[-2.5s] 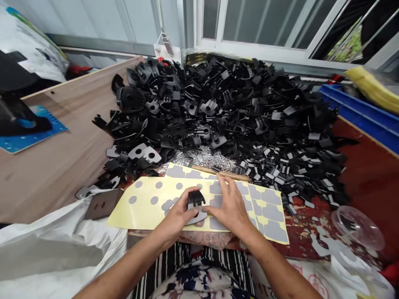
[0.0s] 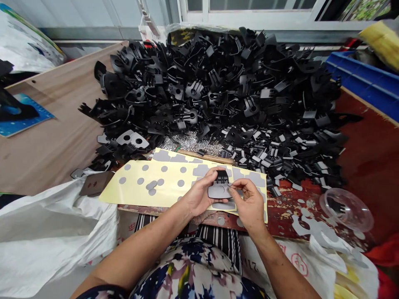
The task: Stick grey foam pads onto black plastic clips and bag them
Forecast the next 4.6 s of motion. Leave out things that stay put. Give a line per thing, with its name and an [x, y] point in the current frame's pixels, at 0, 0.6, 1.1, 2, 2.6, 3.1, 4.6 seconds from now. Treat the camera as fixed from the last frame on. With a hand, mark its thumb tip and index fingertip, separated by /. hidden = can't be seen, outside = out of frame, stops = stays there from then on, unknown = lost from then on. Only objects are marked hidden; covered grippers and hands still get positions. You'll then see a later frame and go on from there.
black plastic clip: [220, 184] [213, 185] [216, 187] [148, 134] [140, 111] stops
black plastic clip: hidden hidden hidden hidden [204, 164] [191, 167] [197, 178]
grey foam pad: [219, 191] [218, 195] [214, 198] [149, 136] hidden hidden hidden
left hand: [218, 173]/[224, 171] [222, 189]/[215, 175] [217, 188]/[219, 184] [149, 132]/[149, 122] [206, 174]/[200, 154] [195, 167]/[191, 156] [205, 181]/[199, 170]
right hand: [231, 188]/[234, 186] [227, 191]/[235, 183] [228, 188]/[225, 188] [216, 176]/[209, 163] [215, 170]/[216, 168] [212, 195]/[207, 197] [210, 186]/[208, 168]

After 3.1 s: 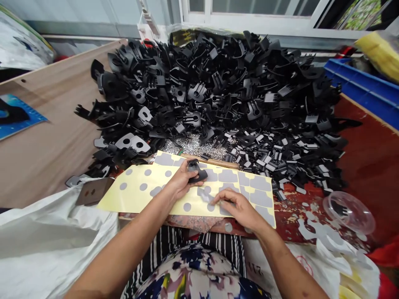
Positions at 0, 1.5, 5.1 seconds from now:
black plastic clip: [196, 172] [208, 185] [154, 131]
grey foam pad: [206, 197] [209, 197] [155, 133]
left hand: [201, 172]/[196, 161] [214, 188]/[207, 176] [154, 133]/[148, 117]
right hand: [220, 202]/[215, 203] [218, 193]/[220, 176] [296, 178]/[292, 174]

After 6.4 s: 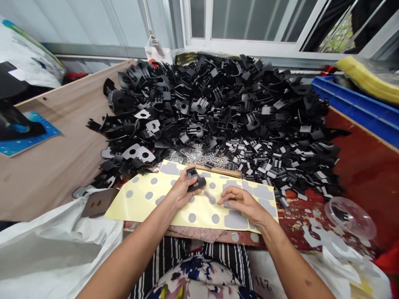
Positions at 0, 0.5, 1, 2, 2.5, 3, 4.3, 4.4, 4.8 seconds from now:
black plastic clip: [195, 179] [206, 192] [204, 195] hidden hidden hidden hidden hidden hidden
black plastic clip: hidden hidden hidden hidden [222, 183] [243, 190] [243, 203] [243, 203] [238, 203]
grey foam pad: [213, 197] [207, 198] [206, 200] hidden hidden hidden hidden hidden hidden
grey foam pad: hidden hidden hidden hidden hidden [236, 219] [241, 210] [241, 215] [239, 216]
left hand: [200, 177]/[194, 168] [198, 178]/[207, 177] [196, 181]/[205, 178] [135, 121]/[136, 112] [227, 182]/[224, 171] [249, 195]/[244, 180] [251, 203]/[246, 189] [253, 208]/[245, 191] [248, 206]/[237, 192]
right hand: [226, 199]/[222, 195] [219, 192]/[221, 187] [217, 195]/[217, 191] [227, 149]/[218, 147] [241, 187]/[234, 187] [249, 231]/[242, 233] [256, 209]/[255, 205] [254, 210]/[254, 203] [250, 209]/[258, 194]

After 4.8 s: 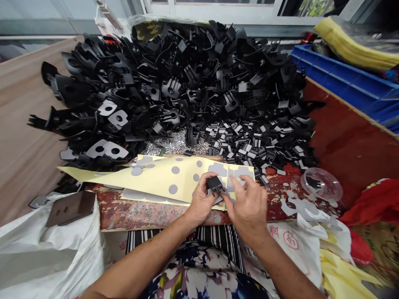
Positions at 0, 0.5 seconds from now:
black plastic clip: [215, 188] [200, 187]
grey foam pad: [218, 199] [207, 193]
left hand: [224, 189]/[215, 177] [202, 183]/[199, 169]
right hand: [228, 191]/[234, 175] [219, 182]/[214, 177]

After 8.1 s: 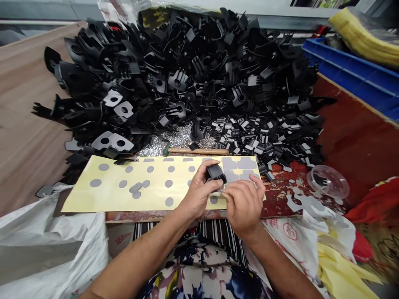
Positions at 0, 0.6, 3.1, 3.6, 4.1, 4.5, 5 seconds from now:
black plastic clip: [215, 176] [190, 180] [181, 183] [181, 183] [181, 184] [215, 164] [214, 164]
grey foam pad: [218, 192] [227, 195] hidden hidden hidden hidden hidden
grey foam pad: hidden hidden hidden hidden [215, 187] [215, 187] [217, 203]
crumpled yellow backing paper: [346, 272] [346, 272] hidden hidden [331, 267] [322, 258] [322, 258]
left hand: [221, 180]/[215, 163] [183, 166]/[190, 162] [169, 169]/[184, 172] [172, 174]/[183, 167] [171, 172]/[182, 167] [221, 162]/[216, 149] [220, 160]/[216, 152]
right hand: [227, 192]/[222, 197] [242, 193]/[238, 196] unknown

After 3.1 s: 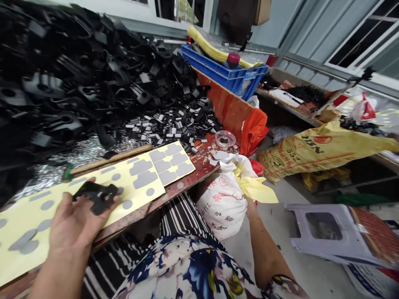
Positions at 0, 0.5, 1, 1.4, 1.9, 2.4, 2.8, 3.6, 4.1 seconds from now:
black plastic clip: [97, 196] [99, 197] [95, 197] [131, 159] [130, 160] [121, 180] [118, 182] [113, 188] [0, 181]
grey foam pad: hidden hidden [143, 180] [143, 180] [134, 188] [128, 185] [125, 187] [122, 195] [19, 185]
left hand: [66, 191]/[95, 184] [78, 193]/[94, 180] [68, 191]/[90, 180] [134, 154]/[127, 147] [131, 153]/[129, 149] [101, 168]/[123, 163] [99, 171]/[119, 165] [126, 182]/[112, 178] outside

